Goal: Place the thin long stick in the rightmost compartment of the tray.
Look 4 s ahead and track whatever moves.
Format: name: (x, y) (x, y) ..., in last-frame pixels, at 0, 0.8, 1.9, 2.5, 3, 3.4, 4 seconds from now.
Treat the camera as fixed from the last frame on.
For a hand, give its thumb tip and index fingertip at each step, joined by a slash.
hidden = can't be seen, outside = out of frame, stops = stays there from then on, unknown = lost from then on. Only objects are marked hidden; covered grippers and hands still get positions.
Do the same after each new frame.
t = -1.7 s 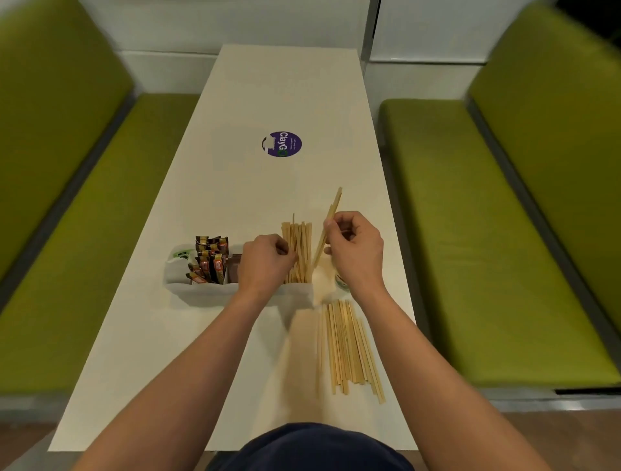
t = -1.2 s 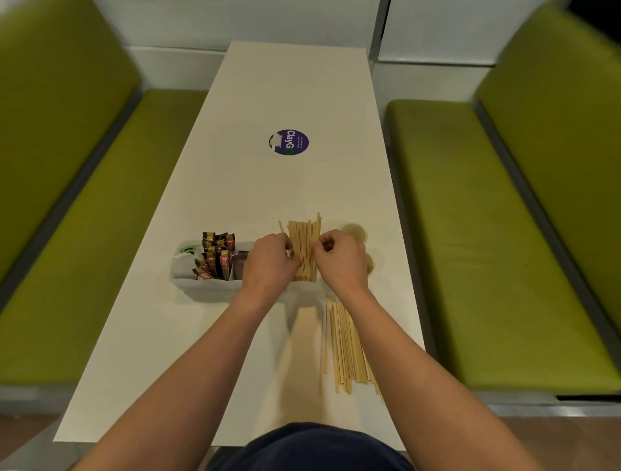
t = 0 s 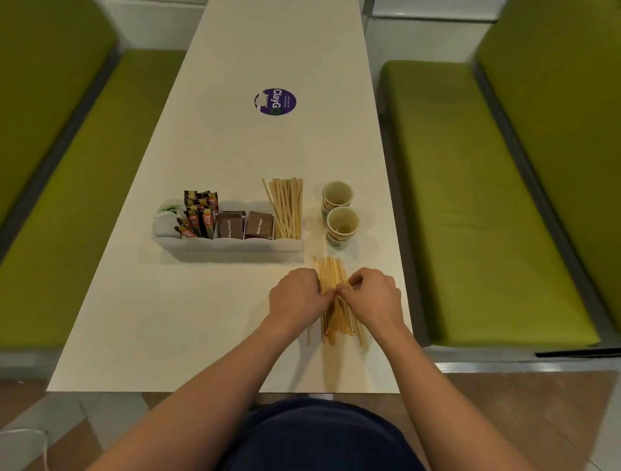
few wooden stir sticks: hidden (350, 289) (308, 178) (301, 206) hidden hidden hidden
few wooden stir sticks: hidden (319, 289) (279, 209) hidden hidden hidden hidden
left hand: (334, 288)/(319, 295) (317, 280)/(318, 290) (284, 210)/(277, 207) (269, 202)/(256, 192) (279, 199)/(286, 193) (274, 199)/(273, 216) (278, 228)/(279, 214)
right hand: (341, 283)/(350, 282) (348, 272)/(342, 276) (313, 167)/(310, 170) (304, 200)/(298, 205) (305, 200)/(302, 205) (306, 209)/(305, 227) (339, 250)/(340, 246)

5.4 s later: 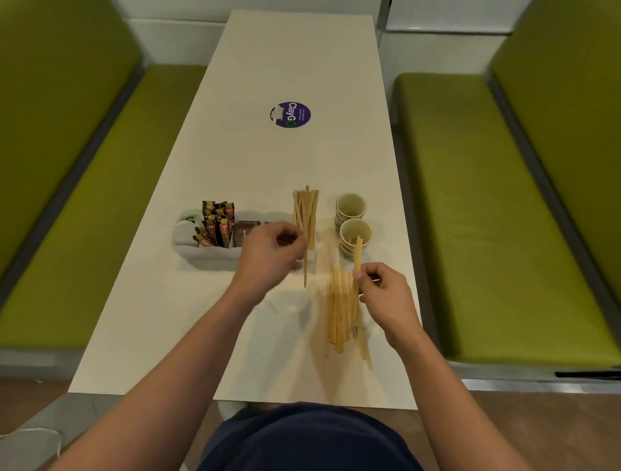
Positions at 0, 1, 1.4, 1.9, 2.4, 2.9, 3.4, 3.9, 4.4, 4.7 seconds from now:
few wooden stir sticks: (357, 280) (324, 189) (311, 217) hidden hidden hidden hidden hidden hidden hidden
few wooden stir sticks: (307, 238) (300, 218) hidden hidden hidden hidden hidden hidden hidden hidden
few wooden stir sticks: hidden hidden hidden hidden hidden (316, 306) (313, 303) (307, 303) (288, 205) (291, 221)
few wooden stir sticks: hidden hidden hidden hidden hidden hidden (349, 299) (349, 295) (335, 272) (322, 219)
left hand: (302, 240)/(306, 243) (292, 227)/(292, 225) (294, 231)/(289, 227) (286, 227)/(285, 225) (312, 280)/(286, 294) (323, 292)/(307, 290) (311, 301)/(316, 296) (305, 294)/(308, 292) (288, 202)/(290, 199) (290, 221)/(291, 219)
right hand: (361, 271)/(354, 273) (327, 185)/(326, 187) (318, 213)/(314, 221) (319, 224)/(320, 241) (343, 296)/(360, 292) (350, 292)/(349, 299) (346, 293)/(346, 297) (349, 288)/(344, 288) (338, 264)/(336, 264) (324, 214)/(323, 211)

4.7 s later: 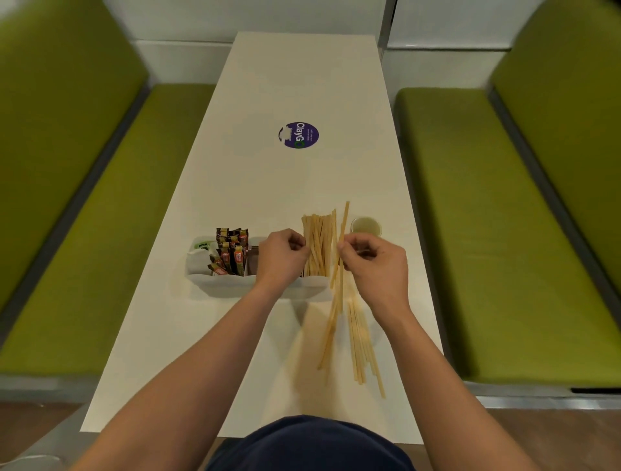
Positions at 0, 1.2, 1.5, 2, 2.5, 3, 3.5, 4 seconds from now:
few wooden stir sticks: (341, 248) (319, 246) (318, 247) (332, 230) hidden hidden hidden hidden
left hand: (305, 247)/(307, 245) (301, 256)/(302, 250) (304, 255)/(303, 251) (309, 240)/(304, 219) (309, 238)/(313, 223) (294, 239)/(298, 239) (326, 299)/(319, 288) (328, 331)/(321, 339)
right hand: (343, 243)/(342, 240) (323, 238)/(321, 245) (317, 249)/(318, 264) (335, 221)/(331, 225) (336, 230)/(328, 232) (347, 236)/(338, 242) (365, 310)/(370, 301) (351, 329)/(366, 334)

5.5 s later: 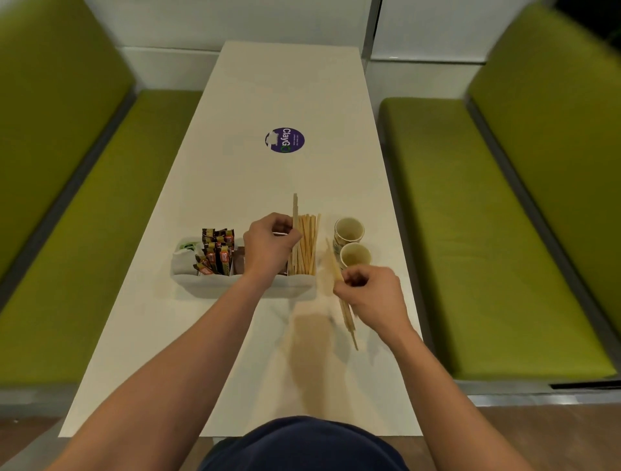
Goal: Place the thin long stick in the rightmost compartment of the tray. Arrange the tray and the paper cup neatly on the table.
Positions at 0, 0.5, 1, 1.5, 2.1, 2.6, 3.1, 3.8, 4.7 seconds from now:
white compartment tray: (243, 275) (243, 275) (243, 275) (243, 275) (243, 275) (243, 275) (243, 275) (249, 269) (230, 181)
bunch of wooden stir sticks: (342, 291) (319, 218) (309, 240) hidden hidden hidden hidden hidden hidden
left hand: (297, 230)/(296, 225) (291, 244)/(292, 245) (290, 248)/(290, 243) (288, 242)/(275, 221) (289, 235)/(297, 229) (292, 240)/(294, 230) (267, 239)/(265, 213) (210, 281)/(190, 249) (202, 190)/(187, 172)
right hand: (336, 286)/(339, 290) (318, 216)/(319, 218) (308, 243)/(309, 250) (314, 231)/(326, 219) (323, 231)/(323, 217) (318, 231)/(305, 201) (311, 290)/(323, 252) (289, 278)/(310, 244) (264, 188)/(279, 164)

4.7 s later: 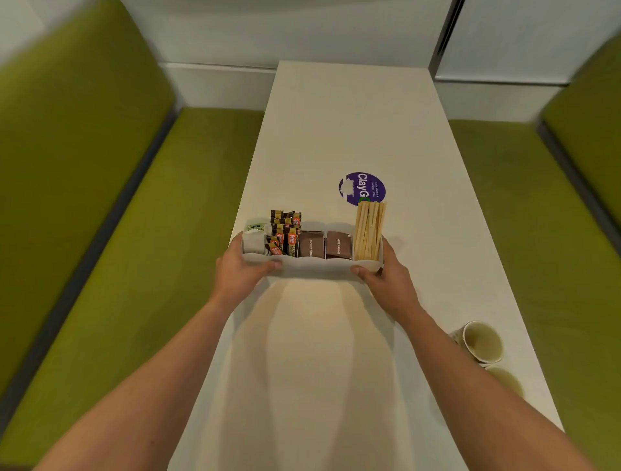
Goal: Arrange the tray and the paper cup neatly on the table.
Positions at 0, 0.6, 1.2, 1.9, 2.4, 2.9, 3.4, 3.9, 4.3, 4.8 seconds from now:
paper cup: (503, 383) (503, 383) (503, 383) (529, 413) (435, 264) (408, 249) (408, 254) (408, 254) (408, 254) hidden
paper cup: (477, 344) (477, 344) (477, 344) (477, 344) (477, 344) (477, 344) (477, 344) (477, 344) (481, 325) (445, 251)
left hand: (280, 266)/(260, 240) (279, 280)/(232, 246) (486, 429)/(457, 369) (542, 451)/(530, 393) (447, 290)/(435, 241) (409, 266)/(402, 234) (437, 283)/(437, 248) (499, 381)/(460, 321) (492, 352)/(473, 305) (453, 271)/(439, 236)
right hand: (355, 266)/(372, 234) (364, 300)/(402, 260) (537, 434)/(559, 395) (530, 444)/(549, 388) (430, 286)/(440, 245) (404, 267)/(409, 238) (465, 280)/(474, 243) (496, 378)/(509, 334) (481, 345)/(488, 306) (445, 269)/(454, 239)

